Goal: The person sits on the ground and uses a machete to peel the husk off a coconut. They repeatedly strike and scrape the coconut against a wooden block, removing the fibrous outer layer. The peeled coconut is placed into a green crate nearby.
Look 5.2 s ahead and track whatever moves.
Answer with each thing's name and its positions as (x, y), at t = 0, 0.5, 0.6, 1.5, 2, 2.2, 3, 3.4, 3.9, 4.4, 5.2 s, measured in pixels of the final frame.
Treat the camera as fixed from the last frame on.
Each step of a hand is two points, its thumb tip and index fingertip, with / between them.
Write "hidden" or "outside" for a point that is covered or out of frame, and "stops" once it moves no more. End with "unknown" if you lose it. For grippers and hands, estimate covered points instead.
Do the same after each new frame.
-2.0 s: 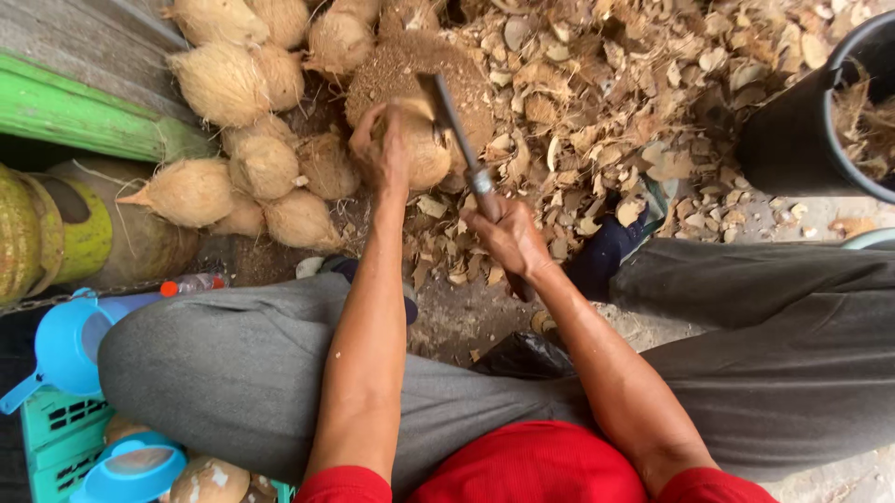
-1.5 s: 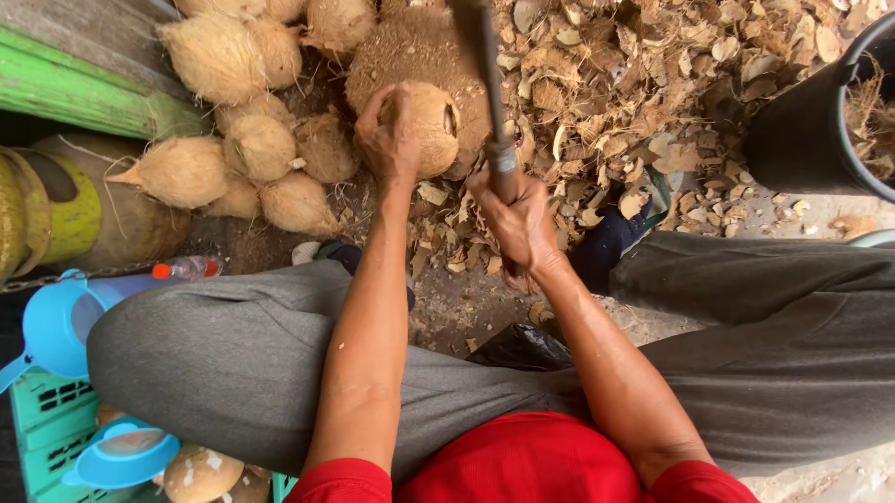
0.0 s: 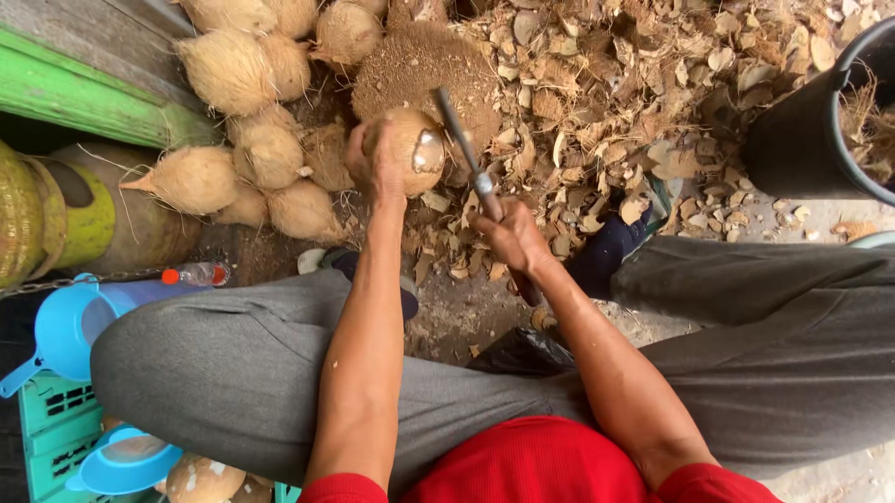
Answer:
machete with wooden handle: (481, 180) (492, 167) (524, 145) (502, 163) (499, 153) (480, 182) (468, 182) (501, 145) (479, 177) (482, 167) (503, 155)
right hand: (472, 212)/(487, 228) (469, 207)/(482, 218) (475, 192)/(487, 206) (479, 196)/(489, 204) (470, 204)/(478, 209) (465, 210)/(484, 228) (463, 213)/(470, 221) (474, 184)/(489, 203) (463, 195)/(473, 209) (475, 208)/(490, 221) (472, 191)/(493, 213)

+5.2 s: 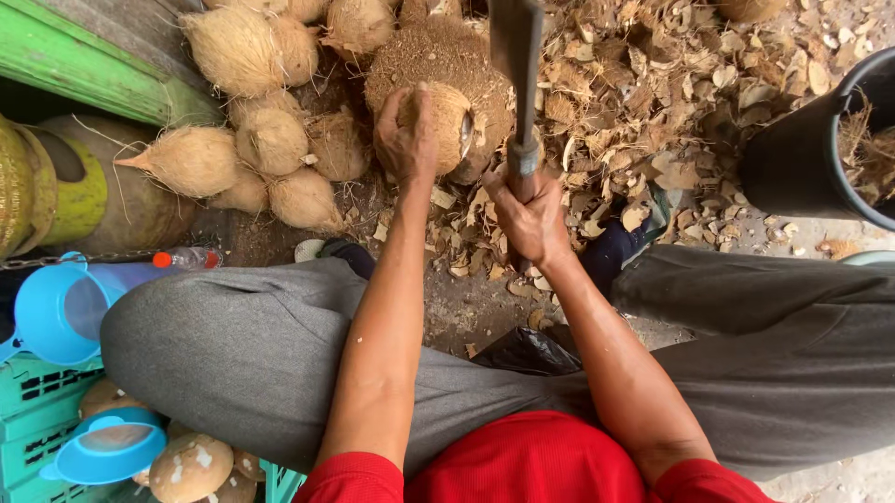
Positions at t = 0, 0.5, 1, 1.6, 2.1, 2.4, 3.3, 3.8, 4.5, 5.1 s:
machete with wooden handle: (523, 151) (505, 160) (517, 154) (502, 179) (504, 178) (531, 154) (492, 169) (514, 155) (487, 172) (519, 131)
left hand: (423, 86)/(416, 90) (429, 89)/(417, 87) (436, 94)/(425, 92) (420, 94)/(409, 98) (410, 94)/(413, 105) (405, 98)/(411, 111) (415, 92)/(408, 100) (411, 94)/(412, 96) (409, 91)/(412, 104) (413, 96)/(409, 103)
right hand: (489, 185)/(508, 208) (485, 195)/(495, 215) (494, 186)/(507, 206) (486, 220)/(501, 215) (478, 203)/(499, 225) (485, 193)/(494, 214) (479, 209)/(487, 217) (497, 190)/(503, 201) (477, 195)/(492, 212) (496, 179)/(508, 201)

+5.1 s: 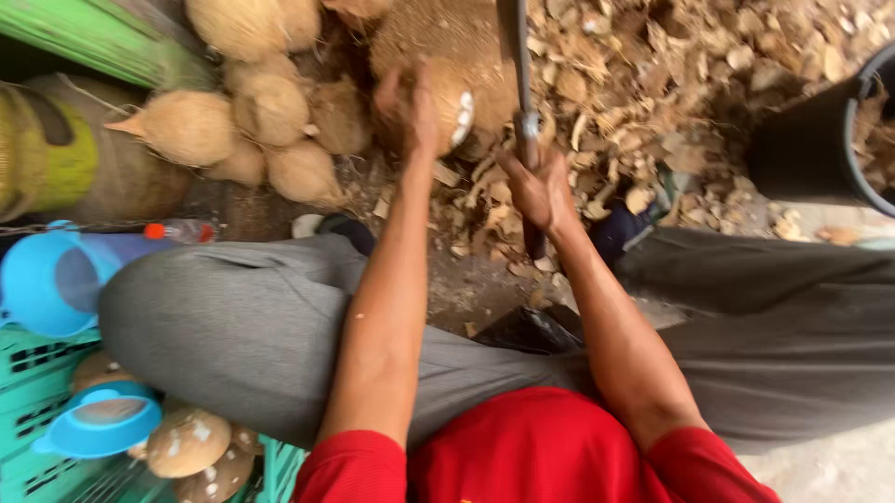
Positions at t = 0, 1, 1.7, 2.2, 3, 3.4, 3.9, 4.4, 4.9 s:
machete with wooden handle: (526, 124) (512, 157) (501, 165) (504, 158) (491, 155) (501, 148) (491, 163) (500, 159) (499, 165)
partly shelled coconut: (432, 108) (428, 131) (425, 137) (427, 125) (439, 131) (447, 125) (421, 119) (422, 125) (424, 131)
left hand: (420, 85)/(415, 93) (407, 88)/(409, 94) (406, 81)/(407, 95) (408, 85)/(413, 101) (438, 97)/(409, 111) (455, 98)/(408, 86) (399, 87)/(401, 85) (397, 82)/(403, 94) (408, 80)/(410, 101)
right hand: (502, 173)/(512, 196) (490, 185)/(506, 204) (478, 196)/(490, 210) (482, 187)/(495, 207) (473, 185)/(485, 184) (479, 178)/(479, 183) (474, 192)/(494, 212) (477, 189)/(493, 209) (484, 184)/(497, 203)

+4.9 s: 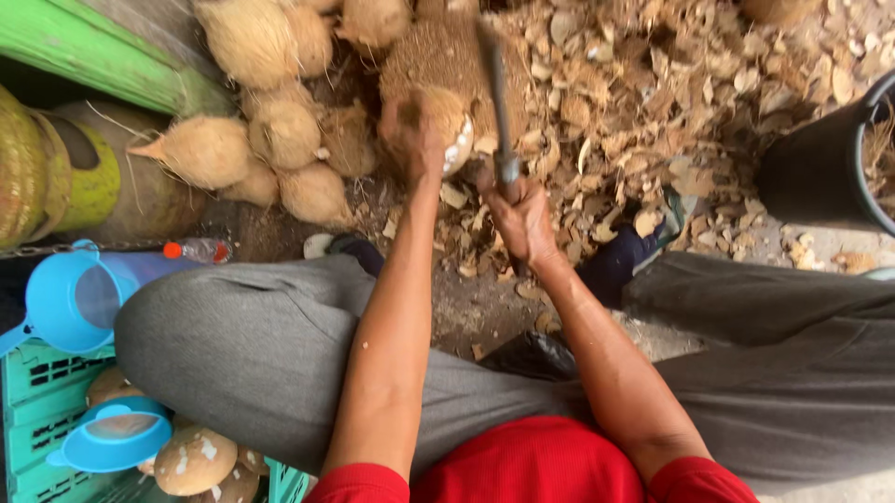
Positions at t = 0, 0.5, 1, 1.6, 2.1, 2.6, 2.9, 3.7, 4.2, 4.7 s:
machete with wooden handle: (508, 166) (509, 157) (516, 152) (500, 172) (520, 156) (513, 163) (505, 159) (555, 135) (548, 156) (506, 155)
partly shelled coconut: (432, 133) (443, 120) (433, 122) (427, 136) (446, 119) (439, 130) (440, 119) (448, 119) (445, 120) (440, 116)
left hand: (416, 82)/(418, 102) (434, 92)/(420, 85) (419, 76)/(416, 88) (407, 91)/(408, 103) (434, 95)/(423, 93) (431, 89)/(425, 86) (433, 88)/(422, 85) (442, 79)/(436, 85) (442, 75)/(434, 82) (438, 69)/(438, 89)
right hand: (492, 185)/(505, 204) (493, 188)/(504, 202) (494, 179)/(500, 196) (485, 184)/(486, 191) (497, 196)/(510, 212) (490, 181)/(509, 203) (492, 197)/(496, 197) (518, 169)/(533, 199) (508, 175)/(515, 198) (492, 185)/(508, 201)

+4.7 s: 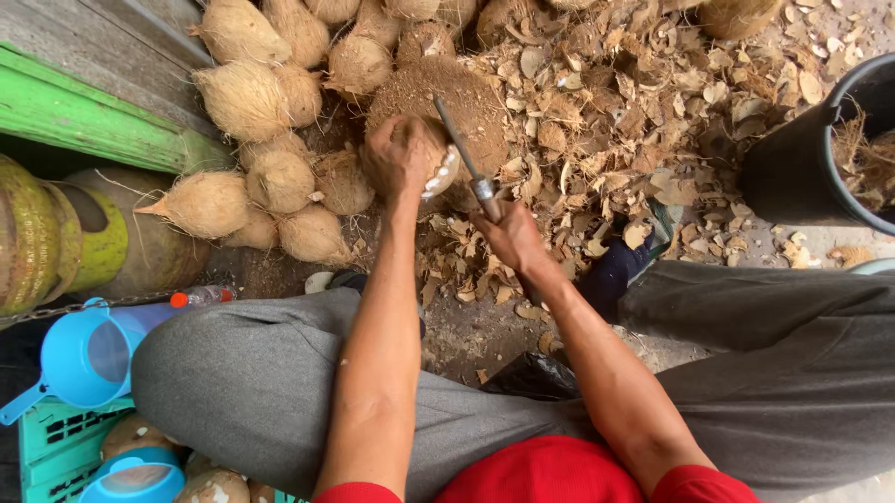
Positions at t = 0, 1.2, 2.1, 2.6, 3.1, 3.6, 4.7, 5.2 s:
machete with wooden handle: (481, 187) (499, 173) (488, 197) (489, 189) (508, 176) (492, 200) (480, 195) (493, 193)
left hand: (411, 118)/(414, 134) (412, 137)/(400, 136) (411, 140)/(393, 139) (415, 121)/(414, 124) (407, 127)/(417, 140) (405, 135)/(409, 135) (403, 143)/(392, 140) (402, 142)/(390, 141)
right hand: (472, 216)/(488, 229) (481, 203)/(496, 221) (477, 227)/(489, 239) (478, 216)/(500, 238) (484, 208)/(509, 236) (475, 218)/(487, 235) (477, 231)/(486, 213) (473, 211)/(486, 232)

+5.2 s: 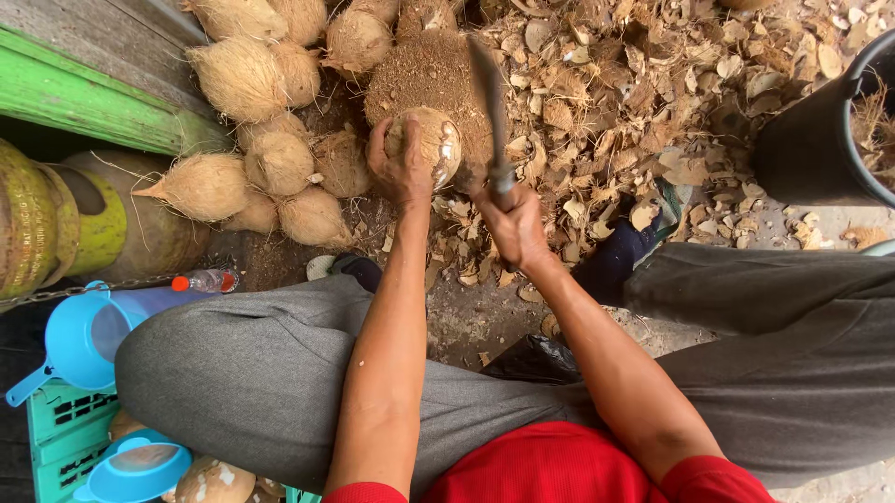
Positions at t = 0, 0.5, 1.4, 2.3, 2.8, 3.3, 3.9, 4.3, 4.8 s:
machete with wooden handle: (501, 175) (490, 176) (497, 181) (495, 177) (493, 175) (508, 168) (484, 180) (484, 154) (501, 173)
left hand: (405, 120)/(393, 118) (407, 105)/(399, 114) (401, 105)/(404, 113) (392, 102)/(386, 103) (386, 104)/(392, 112) (392, 103)/(395, 109) (397, 109)/(397, 108) (392, 107)/(389, 98) (399, 106)/(407, 111)

